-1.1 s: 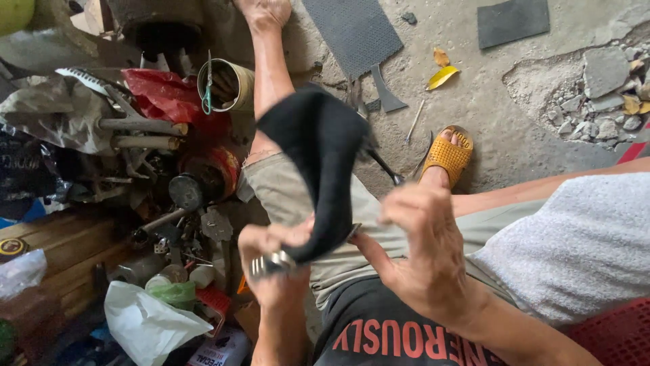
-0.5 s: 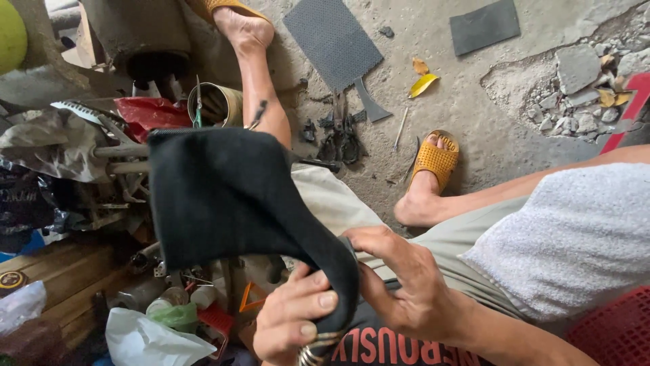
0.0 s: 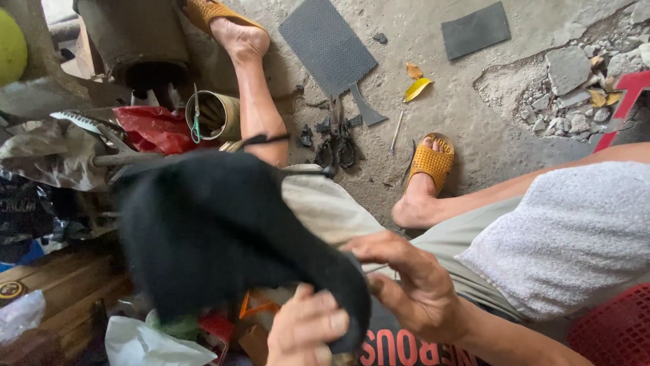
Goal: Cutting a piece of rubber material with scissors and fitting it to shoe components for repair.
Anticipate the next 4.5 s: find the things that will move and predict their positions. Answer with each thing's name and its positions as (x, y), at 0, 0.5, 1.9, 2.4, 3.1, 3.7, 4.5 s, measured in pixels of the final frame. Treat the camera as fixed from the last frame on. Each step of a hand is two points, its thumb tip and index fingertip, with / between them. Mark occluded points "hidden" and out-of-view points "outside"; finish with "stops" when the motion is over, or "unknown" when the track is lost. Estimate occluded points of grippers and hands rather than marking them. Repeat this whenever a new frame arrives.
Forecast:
black high-heeled ankle boot: (229, 234) (348, 187) (324, 64) (317, 70) (317, 70) (317, 70) hidden
pointed black rubber sole piece: (354, 264) (359, 202) (440, 99) (475, 102) (478, 152) (493, 169) (482, 164)
large scissors with black wrapped handles: (336, 137) (336, 137) (336, 137) (336, 137) (396, 201) (409, 215) (407, 209)
left hand: (310, 329)/(312, 294) (353, 203)/(334, 183) (344, 68)/(342, 78) (340, 160)/(324, 152) (386, 242)/(385, 204) (395, 267)/(394, 221) (388, 256)/(389, 240)
right hand: (372, 283)/(357, 256) (360, 225)/(361, 187) (427, 113)/(431, 106) (453, 110)/(464, 106) (448, 164)/(460, 154) (461, 186)/(468, 169) (438, 181)/(490, 209)

